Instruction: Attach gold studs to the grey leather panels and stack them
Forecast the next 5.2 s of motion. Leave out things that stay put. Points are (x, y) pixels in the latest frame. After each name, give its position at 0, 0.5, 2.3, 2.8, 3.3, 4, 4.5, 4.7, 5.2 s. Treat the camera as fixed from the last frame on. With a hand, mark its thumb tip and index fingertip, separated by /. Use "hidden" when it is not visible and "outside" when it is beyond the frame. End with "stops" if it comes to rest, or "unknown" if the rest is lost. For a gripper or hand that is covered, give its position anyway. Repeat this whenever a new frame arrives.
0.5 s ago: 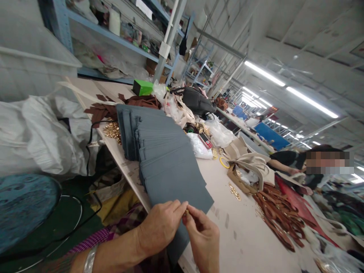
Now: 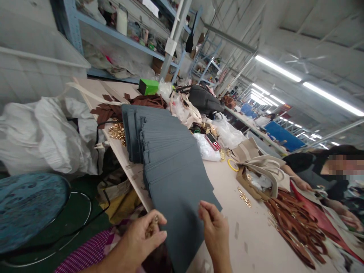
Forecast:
grey leather panel: (182, 212) (182, 235) hidden hidden (219, 220) (216, 237) (217, 228) (217, 236) (220, 236)
handful of gold studs: (152, 225) (144, 240) hidden hidden (192, 248) (192, 254) (192, 256) (192, 256) (192, 248)
left hand: (166, 230)/(165, 228) (165, 246)/(167, 238) unknown
right hand: (199, 208)/(197, 207) (191, 235)/(187, 238) (247, 200)/(242, 198) unknown

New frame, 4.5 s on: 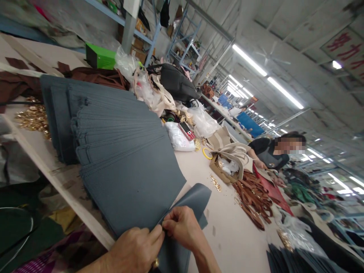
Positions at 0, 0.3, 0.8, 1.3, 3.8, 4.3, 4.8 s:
grey leather panel: (183, 227) (181, 238) (179, 231) (243, 263) (258, 263) stops
grey leather panel: (136, 186) (136, 186) (136, 186) (136, 186) (180, 226) (182, 225) (184, 224)
handful of gold studs: (155, 263) (155, 263) (155, 255) (162, 260) hidden hidden hidden
gold stud: (163, 225) (161, 226) (163, 221) (241, 263) outside stops
left hand: (152, 257)/(163, 241) (151, 255)/(164, 240) (149, 247)/(165, 243) (166, 267)/(174, 265) (128, 253)/(159, 225) unknown
right hand: (167, 224)/(164, 228) (164, 225)/(167, 225) (194, 220)/(201, 210) (275, 271)/(278, 261) (180, 216)/(176, 219) (214, 183)/(212, 184) (215, 180)/(214, 186)

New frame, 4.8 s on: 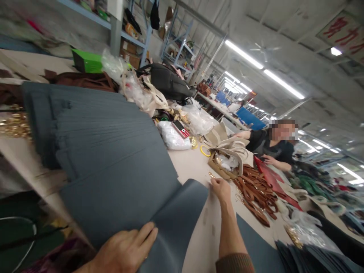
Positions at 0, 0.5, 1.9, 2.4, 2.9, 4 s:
grey leather panel: (176, 226) (168, 233) (176, 222) outside (257, 244) (257, 244)
handful of gold studs: hidden hidden hidden (148, 267) (141, 264) (96, 243)
gold stud: (211, 177) (145, 236) (158, 242) outside outside hidden
left hand: outside/(154, 235) outside/(148, 255) unknown
right hand: (212, 178)/(211, 184) (155, 230)/(151, 236) (185, 236)/(197, 212) outside outside/(153, 258) (111, 228)/(105, 229)

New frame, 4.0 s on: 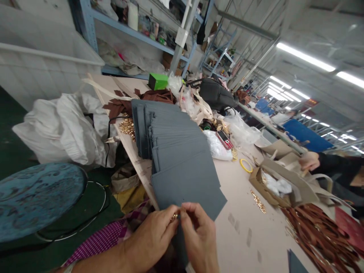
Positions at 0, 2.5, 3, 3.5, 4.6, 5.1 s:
grey leather panel: (188, 190) hidden hidden (223, 238) (225, 237) (218, 241)
handful of gold studs: (173, 218) hidden hidden (198, 253) (195, 255) (198, 253)
gold stud: hidden hidden hidden (266, 217) (202, 227) (203, 225)
right hand: (186, 210)/(180, 210) (260, 205)/(262, 211) (260, 204)/(263, 206) (265, 207)/(264, 212) (205, 228)/(202, 228) (223, 223)/(224, 216)

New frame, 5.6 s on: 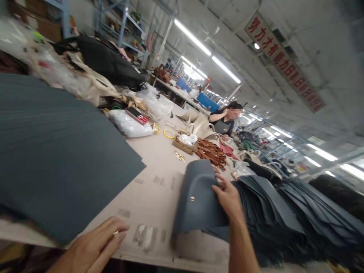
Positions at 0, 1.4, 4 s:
grey leather panel: (199, 199) (215, 199) (215, 199)
grey leather panel: (77, 182) (84, 197) (144, 196)
handful of gold studs: (115, 234) outside hidden
gold stud: (192, 199) hidden (217, 208)
left hand: (117, 234)/(127, 230) (17, 249)/(23, 250) (94, 242)/(126, 206)
right hand: (216, 187)/(216, 175) (88, 195)/(82, 202) (181, 158)/(181, 162)

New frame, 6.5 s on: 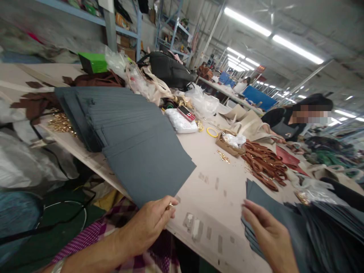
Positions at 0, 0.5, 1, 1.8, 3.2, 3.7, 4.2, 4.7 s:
grey leather panel: (151, 163) (151, 163) (151, 163) (148, 177) (190, 197) (193, 193) (197, 190) (191, 191)
handful of gold studs: (169, 205) hidden hidden (112, 207) hidden hidden (171, 208) (171, 211)
gold stud: (228, 208) (272, 231) stops
gold stud: hidden hidden hidden hidden hidden hidden (227, 160) (181, 188)
left hand: (173, 208)/(179, 209) (155, 207)/(161, 211) (147, 205)/(153, 209) (129, 201)/(131, 199) (154, 209)/(176, 192) unknown
right hand: (247, 213)/(245, 207) (161, 206)/(154, 200) (151, 199)/(141, 197) (155, 176)/(151, 177) unknown

